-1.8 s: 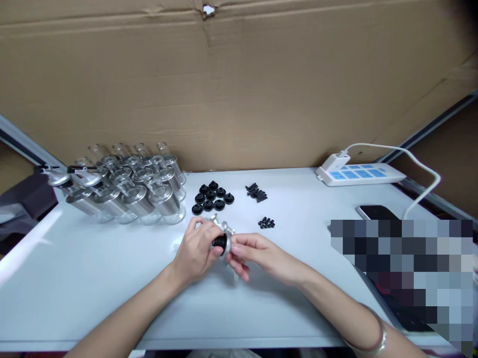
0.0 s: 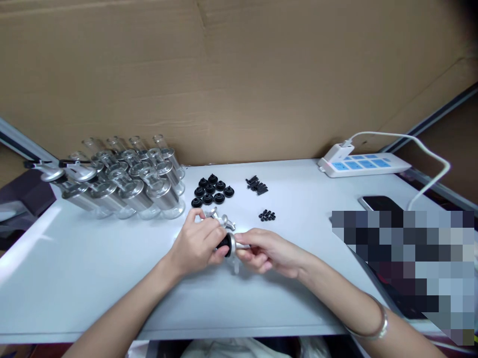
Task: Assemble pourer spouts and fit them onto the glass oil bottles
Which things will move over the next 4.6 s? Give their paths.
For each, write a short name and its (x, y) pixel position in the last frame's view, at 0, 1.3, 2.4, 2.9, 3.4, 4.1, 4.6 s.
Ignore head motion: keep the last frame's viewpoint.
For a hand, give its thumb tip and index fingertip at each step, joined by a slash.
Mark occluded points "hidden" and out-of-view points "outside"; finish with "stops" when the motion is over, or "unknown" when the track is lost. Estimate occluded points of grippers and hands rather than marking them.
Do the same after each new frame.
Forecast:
silver metal pourer spout: (235, 246) (277, 213) (242, 236) stops
black ribbed stopper: (225, 245) (219, 196) hidden hidden hidden hidden hidden
steel-sleeved glass oil bottle: (84, 199) (84, 199) (84, 199) (84, 199) (113, 237) (178, 327) (259, 329)
silver metal pourer spout: (84, 173) (84, 173) (84, 173) (84, 173) (102, 209) (151, 311) (270, 321)
black flip-lid lever: (72, 162) (72, 162) (72, 162) (72, 162) (90, 199) (142, 300) (278, 310)
left hand: (227, 246)/(224, 241) (217, 192)/(225, 193) (213, 228)/(220, 224) (90, 183)/(62, 174) unknown
right hand: (231, 236)/(250, 256) (261, 207)/(268, 211) (251, 244)/(244, 243) (251, 230)/(242, 230) (253, 224)/(243, 223) (268, 213)/(257, 208) (265, 213)/(255, 208)

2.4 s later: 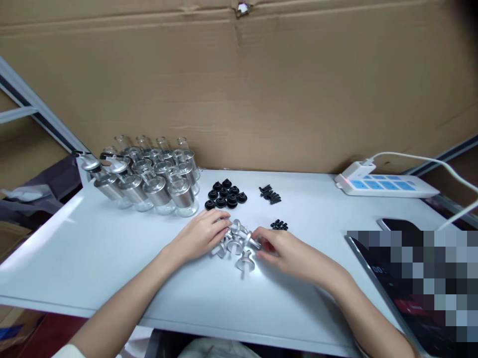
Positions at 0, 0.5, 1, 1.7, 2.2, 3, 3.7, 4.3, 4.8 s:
steel-sleeved glass oil bottle: (114, 190) (114, 190) (142, 227) (203, 308) (277, 327) (290, 264) (297, 277) (298, 280) (300, 282)
silver metal pourer spout: (119, 165) (119, 165) (134, 198) (178, 293) (288, 320) (308, 253) (308, 267) (309, 265) (322, 271)
black flip-lid lever: (110, 156) (110, 156) (126, 188) (174, 283) (300, 310) (320, 244) (328, 259) (338, 252) (346, 259)
left hand: (227, 229)/(233, 227) (125, 174)/(104, 165) unknown
right hand: (263, 250)/(255, 248) (264, 236)/(255, 235) (269, 230)/(259, 228) (285, 221)/(275, 215) (283, 220)/(273, 215) (341, 272)/(284, 234) (333, 272)/(293, 258) (339, 271)/(302, 270) (345, 276)/(302, 267)

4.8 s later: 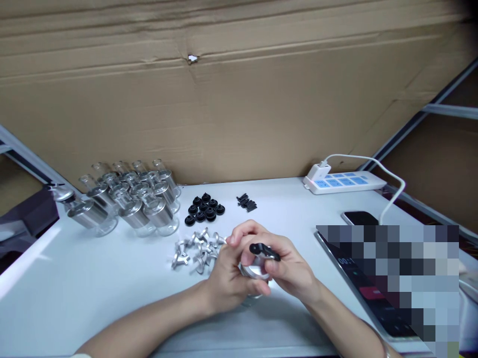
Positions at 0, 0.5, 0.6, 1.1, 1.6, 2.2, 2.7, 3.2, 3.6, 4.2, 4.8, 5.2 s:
steel-sleeved glass oil bottle: (252, 281) (254, 278) (257, 284) (189, 327) (96, 246) (110, 213) stops
silver metal pourer spout: (257, 266) (276, 214) (273, 210) (266, 208) (256, 214) (233, 233) (229, 245) (222, 257) (225, 264) (230, 277) (227, 269) (231, 278)
black ribbed stopper: hidden (272, 229) (270, 223) (266, 219) (256, 224) (231, 244) (224, 257) hidden hidden hidden hidden hidden
black flip-lid lever: (264, 252) (280, 197) (276, 194) (265, 195) (255, 201) (235, 218) (232, 232) (229, 251) (235, 256) (240, 265) (235, 258) (239, 266)
left hand: (274, 296)/(263, 267) (274, 304)/(275, 271) (280, 314)/(280, 282) (187, 345)/(205, 318) (74, 220)/(78, 221) (96, 191)/(98, 187) (239, 271)/(233, 243) (227, 282)/(232, 280) (238, 281)/(237, 286) (242, 300)/(251, 304) (236, 288)/(247, 292) (241, 301)/(249, 307)
right hand: (268, 267)/(242, 265) (282, 207)/(270, 216) (278, 201)/(269, 208) (267, 203)/(262, 206) (257, 206)/(252, 210) (234, 223)/(233, 227) (226, 238)/(229, 241) (220, 266)/(218, 247) (220, 269)/(233, 258) (235, 283)/(247, 269) (228, 278)/(231, 256) (230, 283)/(243, 269)

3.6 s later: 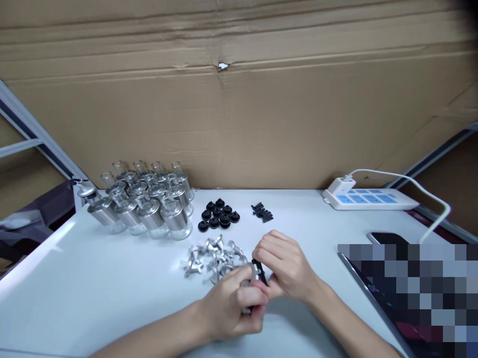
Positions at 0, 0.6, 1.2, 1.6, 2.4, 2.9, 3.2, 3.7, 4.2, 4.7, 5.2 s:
silver metal pourer spout: (249, 279) (255, 295) (250, 284) (254, 295) (255, 295) (258, 302) (257, 301) (259, 300) (257, 297) (257, 297) (258, 278)
black ribbed stopper: hidden hidden hidden hidden hidden hidden hidden hidden hidden (251, 308) (246, 293)
black flip-lid lever: (259, 271) (267, 283) (260, 273) (265, 283) (274, 231) (274, 229) (275, 226) (271, 227) (272, 224) (272, 223) hidden
small black spout tip: hidden hidden hidden hidden (257, 274) (261, 281) (260, 280) (262, 280) (260, 276) (257, 270) (260, 259)
left hand: (264, 301)/(265, 307) (270, 323)/(282, 330) (261, 308)/(274, 314) (265, 323)/(277, 332) (259, 317)/(275, 324) (260, 328)/(277, 331) (260, 327)/(277, 329) (262, 325)/(278, 329) (261, 318)/(277, 322) (264, 310)/(271, 299) (258, 294)/(267, 282)
right hand: (244, 285)/(255, 272) (268, 305)/(271, 287) (256, 296)/(252, 269) (262, 303)/(267, 286) (271, 219)/(277, 233) (283, 227)/(272, 227) (279, 229)/(271, 227) (278, 231)/(269, 230) (274, 233)/(269, 233) (273, 231)/(268, 232) (267, 229)/(258, 226)

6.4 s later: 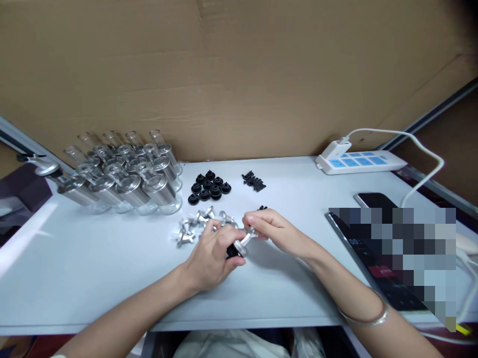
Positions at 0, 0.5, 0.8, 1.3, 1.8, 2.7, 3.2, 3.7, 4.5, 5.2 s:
silver metal pourer spout: (243, 243) (250, 249) (245, 242) (236, 229) (239, 231) (238, 230) (236, 239) (220, 213) (219, 214) (227, 215)
black ribbed stopper: (233, 251) (237, 256) (233, 248) (225, 233) (232, 244) (226, 228) hidden hidden hidden hidden
small black spout tip: hidden hidden hidden hidden (248, 218) (253, 226) (256, 231) (258, 191) (273, 212) hidden
left hand: (247, 266)/(251, 237) (252, 273)/(255, 239) (246, 266)/(245, 232) (243, 241)/(237, 222) (232, 229)/(230, 221) (231, 233)/(238, 219) (229, 219)/(242, 237) (213, 204)/(220, 209) (211, 204)/(220, 208) (220, 208)/(223, 208)
right hand: (246, 217)/(262, 236) (250, 224)/(264, 242) (250, 219)/(262, 241) (248, 212)/(248, 230) (252, 218)/(249, 230) (249, 218)/(266, 239) (260, 224)/(256, 238) (260, 193)/(257, 188) (280, 213)/(274, 215) (252, 212)/(259, 209)

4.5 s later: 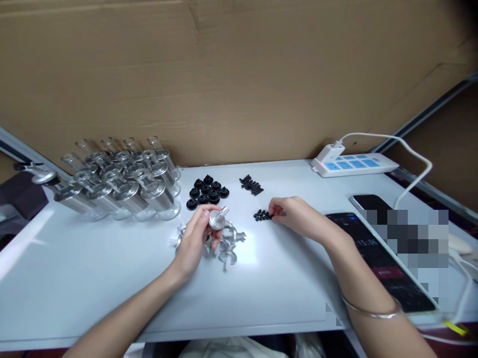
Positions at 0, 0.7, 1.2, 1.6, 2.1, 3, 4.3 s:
silver metal pourer spout: (217, 219) (225, 220) (232, 229) (238, 228) (236, 236) stops
black ribbed stopper: hidden hidden hidden (229, 228) (227, 238) stops
left hand: (209, 210)/(218, 213) (218, 214)/(221, 213) (232, 226)/(232, 221) (230, 233)/(230, 222) (233, 244)/(228, 234) (224, 230)/(226, 248) (226, 235)/(224, 237)
right hand: (278, 216)/(272, 219) (250, 217)/(256, 213) (236, 232)/(234, 229) (239, 223)/(238, 234) (235, 232)/(237, 244) (239, 245)/(234, 239) (231, 244)/(239, 258)

